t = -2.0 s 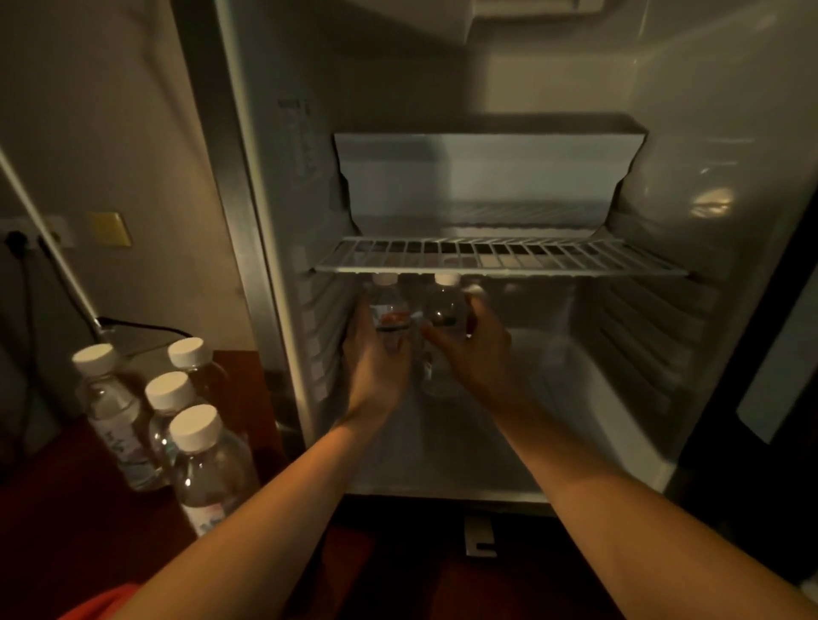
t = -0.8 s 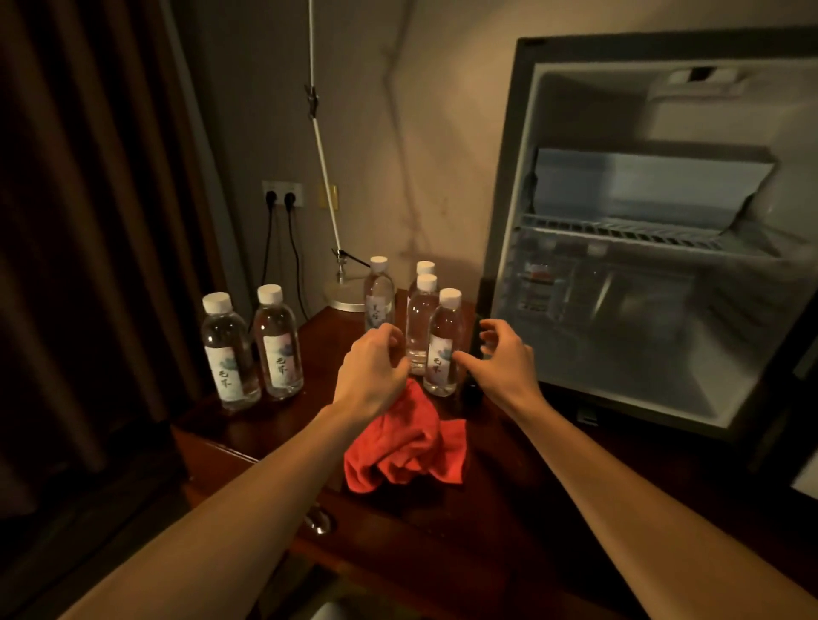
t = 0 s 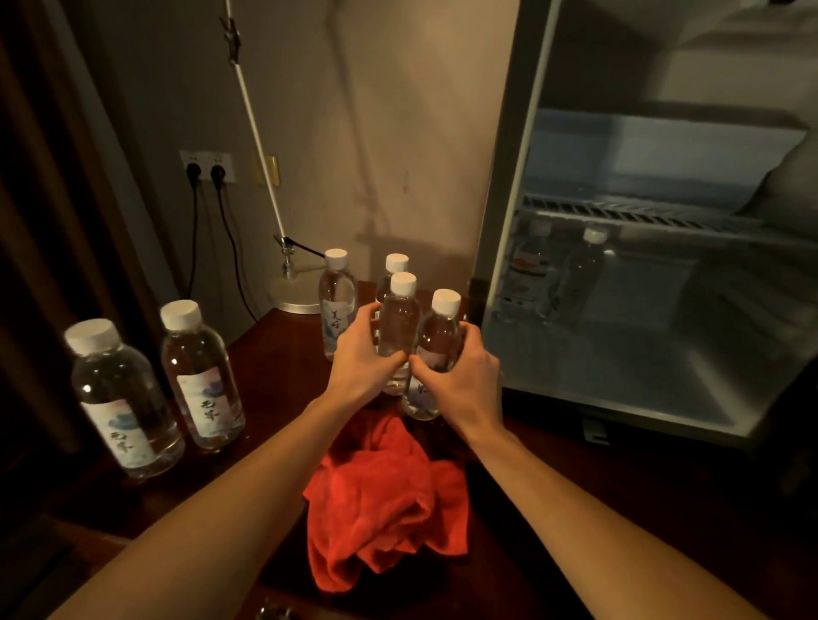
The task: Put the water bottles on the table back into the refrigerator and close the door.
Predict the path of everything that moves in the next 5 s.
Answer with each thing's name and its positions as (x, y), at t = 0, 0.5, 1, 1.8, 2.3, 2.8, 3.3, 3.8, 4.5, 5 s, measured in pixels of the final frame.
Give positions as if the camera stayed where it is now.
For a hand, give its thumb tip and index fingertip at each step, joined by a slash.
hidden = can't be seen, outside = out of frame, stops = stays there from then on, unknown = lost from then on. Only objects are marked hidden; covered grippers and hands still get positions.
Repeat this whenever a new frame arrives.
clear water bottle with white cap: (397, 332) (405, 338) (547, 326) (546, 293) (538, 287) stops
clear water bottle with white cap: (433, 354) (487, 357) (625, 351) (589, 300) (580, 295) stops
clear water bottle with white cap: (125, 400) (125, 400) (125, 400) (125, 400) (125, 400) (125, 400) (125, 400) (125, 400) (137, 395) (197, 366)
clear water bottle with white cap: (202, 376) (202, 376) (202, 376) (202, 376) (202, 376) (202, 376) (202, 376) (202, 376) (200, 375) (271, 361)
left hand: (411, 353)/(389, 309) (425, 361)/(394, 319) (572, 351)/(529, 296) (564, 305)/(537, 282) (550, 303)/(522, 286) (523, 344)/(497, 327) (372, 379)/(354, 367) (156, 438)/(139, 430) (168, 412)/(108, 374) (232, 394)/(165, 347)
right hand: (409, 356)/(445, 330) (463, 357)/(509, 322) (594, 344)/(638, 309) (568, 302)/(587, 293) (562, 301)/(582, 294) (549, 342)/(572, 317) (431, 376)/(454, 341) (229, 422)/(269, 354) (166, 390)/(204, 330) (224, 374)/(278, 310)

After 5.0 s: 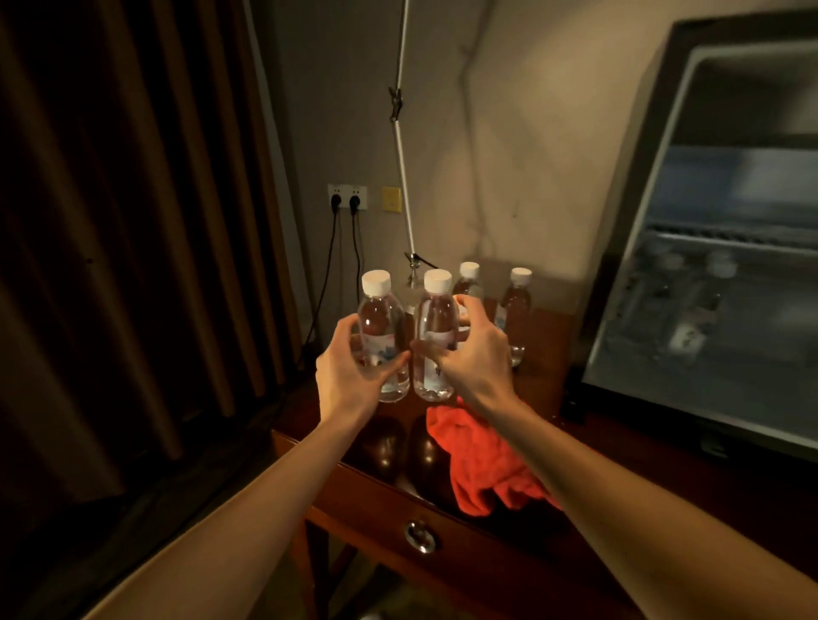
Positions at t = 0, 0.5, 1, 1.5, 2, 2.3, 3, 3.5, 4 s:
clear water bottle with white cap: (382, 336) (573, 339) (715, 343) (775, 335) (765, 316) (761, 311) (766, 305) stops
clear water bottle with white cap: (436, 336) (630, 349) (786, 363) outside outside outside stops
left hand: (410, 356)/(370, 319) (606, 368)/(560, 312) (745, 375)/(697, 321) (791, 366)/(770, 327) (779, 344)/(746, 322) (769, 334)/(738, 322) (767, 363)/(734, 359) (608, 359)/(582, 346) (479, 355)/(460, 340)
right hand: (410, 340)/(445, 300) (603, 348)/(655, 305) (758, 355)/(817, 327) (807, 345)/outside (798, 330)/outside (793, 325)/outside (770, 362)/(795, 343) (643, 375)/(670, 348) (519, 360)/(538, 326)

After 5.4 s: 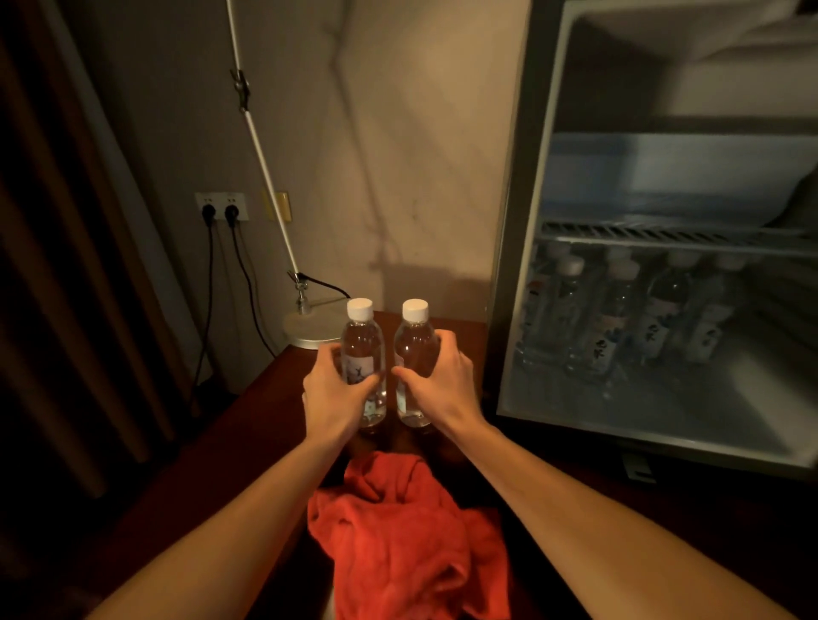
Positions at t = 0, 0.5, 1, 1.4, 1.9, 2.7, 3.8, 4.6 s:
clear water bottle with white cap: (363, 362) (457, 385) (665, 378) (695, 346) (688, 333) (684, 326) (691, 331) (691, 331)
clear water bottle with white cap: (415, 363) (527, 397) (756, 388) (742, 358) (745, 337) (747, 329) (752, 337) (752, 337)
left hand: (384, 375)/(352, 351) (500, 408)/(440, 360) (707, 408)/(646, 361) (713, 370)/(689, 342) (717, 348)/(677, 323) (703, 357)/(667, 335) outside outside
right hand: (394, 368)/(426, 335) (494, 401)/(543, 352) (725, 375)/(780, 348) (716, 353)/(748, 339) (718, 325)/(762, 302) (718, 337)/(746, 307) outside outside

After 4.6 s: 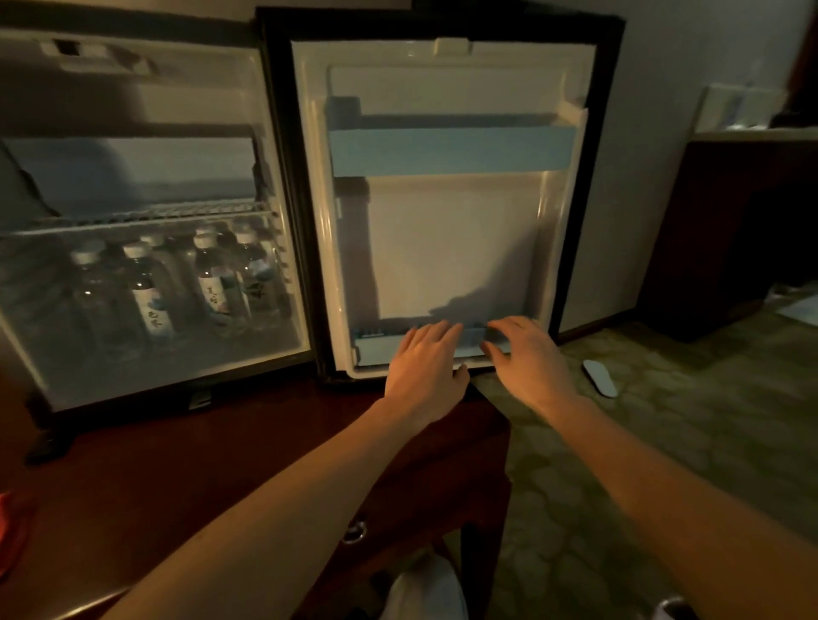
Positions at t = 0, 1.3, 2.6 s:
mini refrigerator door: (445, 205) (367, 258) (192, 218)
left hand: (467, 360)/(462, 314) (129, 539)/(131, 514) outside
right hand: (484, 341)/(492, 321) (382, 583)/(423, 519) (30, 452)/(24, 393)

